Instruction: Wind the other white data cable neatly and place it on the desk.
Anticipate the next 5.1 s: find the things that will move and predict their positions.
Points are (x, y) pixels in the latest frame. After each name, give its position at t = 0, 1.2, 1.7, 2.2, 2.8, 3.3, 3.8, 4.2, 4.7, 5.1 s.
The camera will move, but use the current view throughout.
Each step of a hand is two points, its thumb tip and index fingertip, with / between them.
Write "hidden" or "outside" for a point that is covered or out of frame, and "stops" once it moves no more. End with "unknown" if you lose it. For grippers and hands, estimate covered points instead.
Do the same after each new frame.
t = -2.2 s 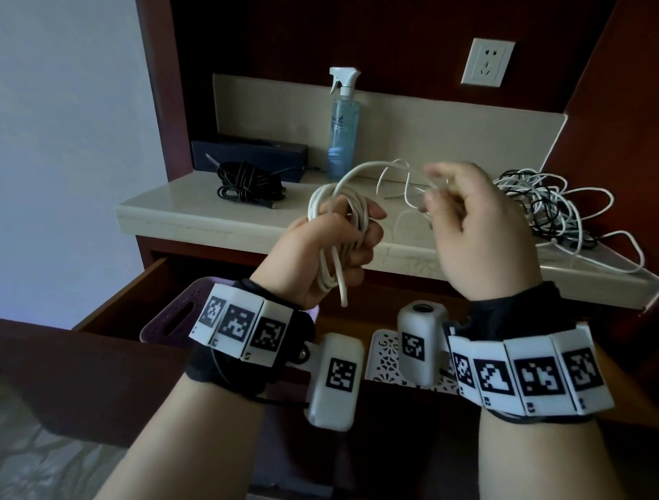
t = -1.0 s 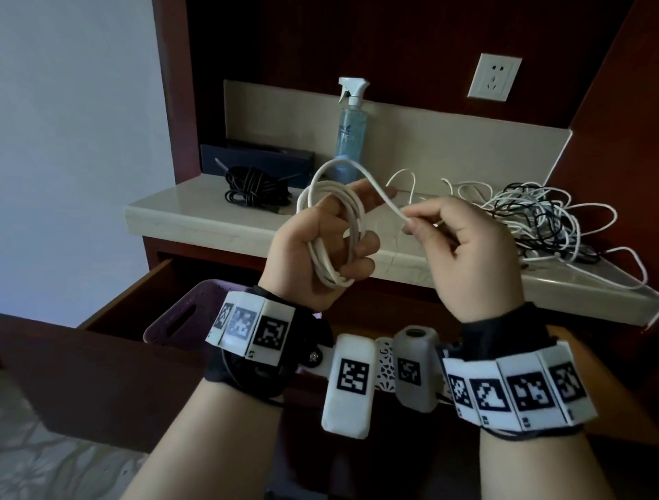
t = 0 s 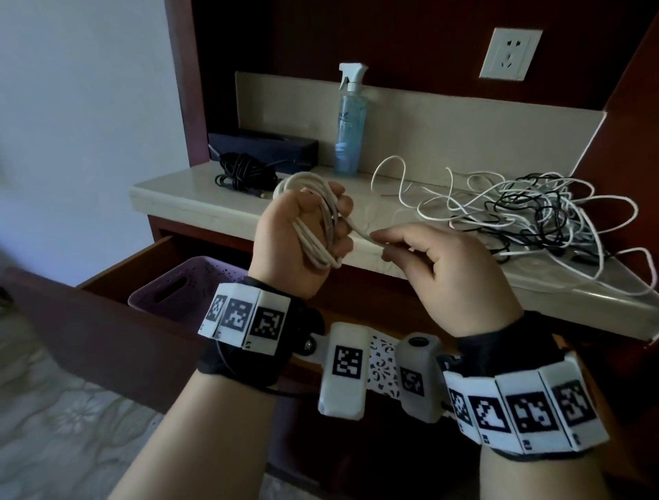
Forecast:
thick white data cable: (313, 216) (379, 219) (323, 201) (341, 195) (352, 204) (357, 146) (388, 142) (372, 116) (266, 101) (179, 157)
left hand: (325, 203)/(341, 193) (408, 255)/(422, 233) (343, 210)/(366, 192) (344, 163)/(378, 169) (352, 165)/(396, 176) (361, 105)/(380, 118) (409, 127)/(400, 130) (392, 109)/(386, 108) (301, 99)/(298, 84) (230, 162)/(237, 157)
right hand: (384, 246)/(368, 232) (406, 150)/(404, 158) (473, 150)/(458, 178) (437, 207)/(443, 239) (431, 208)/(438, 243) (476, 222)/(486, 236) (568, 52)/(552, 45) (555, 71)/(548, 91) (424, 121)/(411, 148) (228, 132)/(212, 154)

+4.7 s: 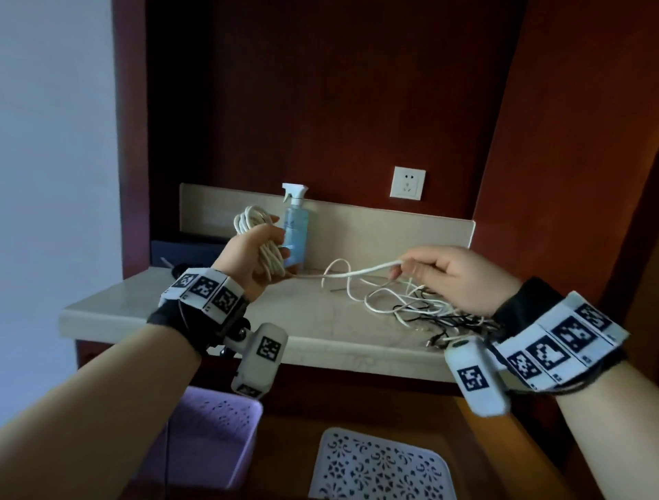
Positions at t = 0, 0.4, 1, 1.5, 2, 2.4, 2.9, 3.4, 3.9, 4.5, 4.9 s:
thick white data cable: (262, 242) (184, 298) (270, 334) (290, 299) (267, 317) (214, 324) (304, 368) (320, 378) (257, 336) (280, 347) (268, 327)
left hand: (283, 234)/(281, 223) (231, 296)/(232, 288) (281, 328)/(317, 338) (304, 308)/(325, 290) (284, 320)/(299, 303) (242, 309)/(239, 308) (336, 354)/(336, 365) (333, 416)/(356, 382) (284, 342)/(283, 317) (311, 352)/(310, 334) (294, 342)/(299, 310)
right hand: (396, 264)/(388, 281) (252, 282)/(240, 304) (284, 247)/(298, 271) (343, 252)/(336, 269) (316, 339)/(305, 339) (375, 357)/(373, 360) (389, 318)/(378, 302) (384, 314)/(387, 330) (361, 339)/(355, 348) (406, 304)/(391, 298) (369, 330)/(359, 329)

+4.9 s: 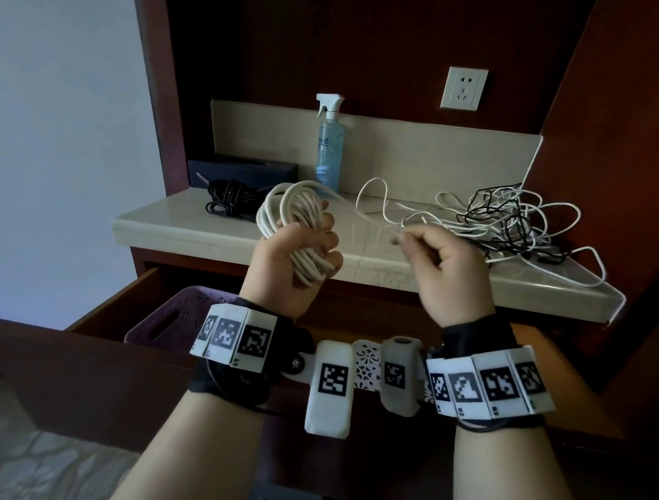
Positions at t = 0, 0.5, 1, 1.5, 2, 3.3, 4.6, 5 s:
thick white data cable: (297, 227) (294, 227) (230, 217) (348, 269) (315, 240) (270, 220) (368, 234) (311, 206)
left hand: (322, 240)/(328, 210) (315, 242)/(322, 209) (262, 209)/(251, 199) (380, 267)/(384, 274) (330, 247)/(349, 226) (293, 220)/(291, 202) (396, 269)/(392, 250) (341, 209)/(358, 186)
right hand: (404, 235)/(393, 235) (360, 258)/(350, 256) (401, 257)/(398, 263) (371, 194)/(359, 197) (395, 195)/(383, 196) (377, 254)/(380, 277) (416, 139)/(411, 147) (413, 199)/(412, 202)

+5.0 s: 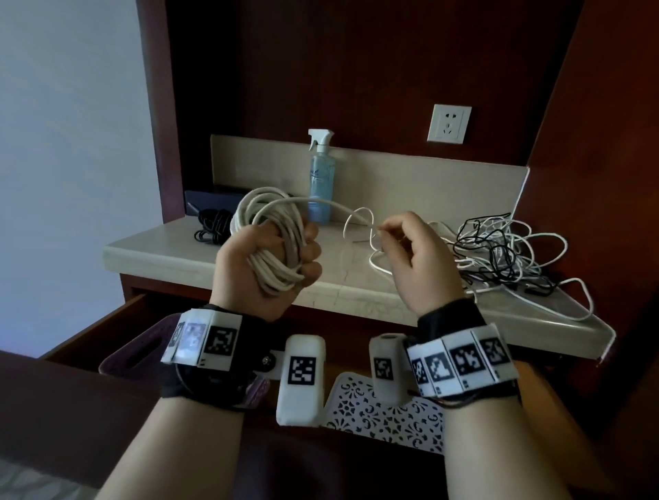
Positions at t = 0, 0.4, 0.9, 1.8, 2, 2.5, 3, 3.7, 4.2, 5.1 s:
thick white data cable: (270, 237) (292, 255) (284, 252) (239, 260) (254, 268) (299, 292) (297, 247) (332, 212) (307, 225) (259, 274)
left hand: (287, 242)/(313, 219) (304, 271)/(338, 244) (294, 273)/(314, 237) (272, 244)/(262, 248) (282, 246)/(286, 261) (334, 317)/(331, 299) (303, 266)/(328, 248) (342, 221)/(354, 210) (308, 228)/(329, 220) (251, 288)/(292, 276)
right hand: (377, 230)/(376, 234) (365, 232)/(365, 242) (336, 277)/(335, 283) (360, 312)/(358, 309) (335, 293)/(327, 293) (316, 250)/(310, 250) (382, 244)/(387, 252) (458, 96)/(446, 103) (394, 238)/(402, 252) (361, 259)/(339, 266)

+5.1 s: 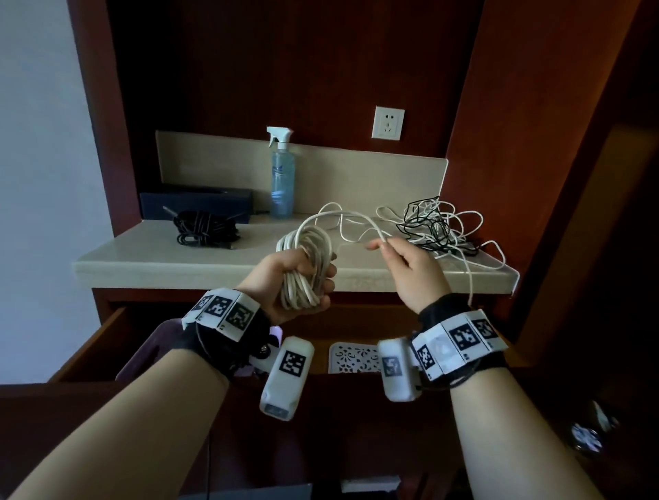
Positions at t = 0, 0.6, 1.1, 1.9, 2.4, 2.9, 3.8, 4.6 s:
thick white data cable: (305, 263) (344, 237) (340, 237) (338, 223) (373, 217) (382, 240) (376, 233) (362, 239)
left hand: (312, 274)/(335, 261) (362, 244)/(368, 239) (356, 240)/(355, 239) (359, 209)/(359, 208) (395, 216)/(395, 207) (401, 235)/(384, 234) (385, 261)/(387, 239) (365, 260)/(363, 255)
right hand: (383, 242)/(365, 249) (370, 272)/(364, 281) (400, 252)/(390, 259) (363, 258)/(357, 240) (371, 251)/(367, 236) (391, 234)/(390, 221) (394, 229)/(387, 208) (370, 246)/(359, 217)

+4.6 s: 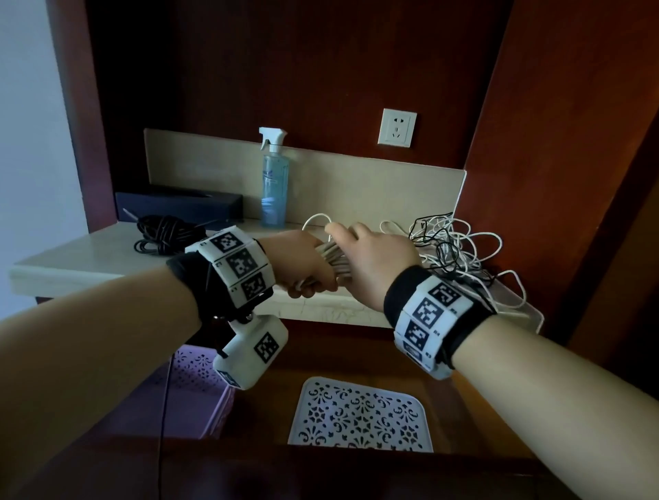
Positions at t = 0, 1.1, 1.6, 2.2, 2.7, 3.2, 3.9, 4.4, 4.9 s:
thick white data cable: (329, 263) (303, 264) (310, 159) (350, 242) (341, 169) (303, 202) (339, 166) (284, 185) (339, 251)
left hand: (329, 290)/(328, 284) (280, 278)/(281, 269) (307, 185)/(299, 189) (330, 256)/(325, 251) (352, 186)/(324, 165) (297, 228)/(295, 220) (363, 184)/(334, 197) (295, 200)/(270, 192) (334, 270)/(323, 251)
right hand: (342, 271)/(330, 235) (351, 208)/(353, 226) (344, 210)/(338, 220) (328, 204)/(328, 205) (351, 195)/(340, 204) (317, 201)/(326, 214) (335, 192)/(339, 209) (344, 232)/(342, 240) (311, 220)/(315, 229)

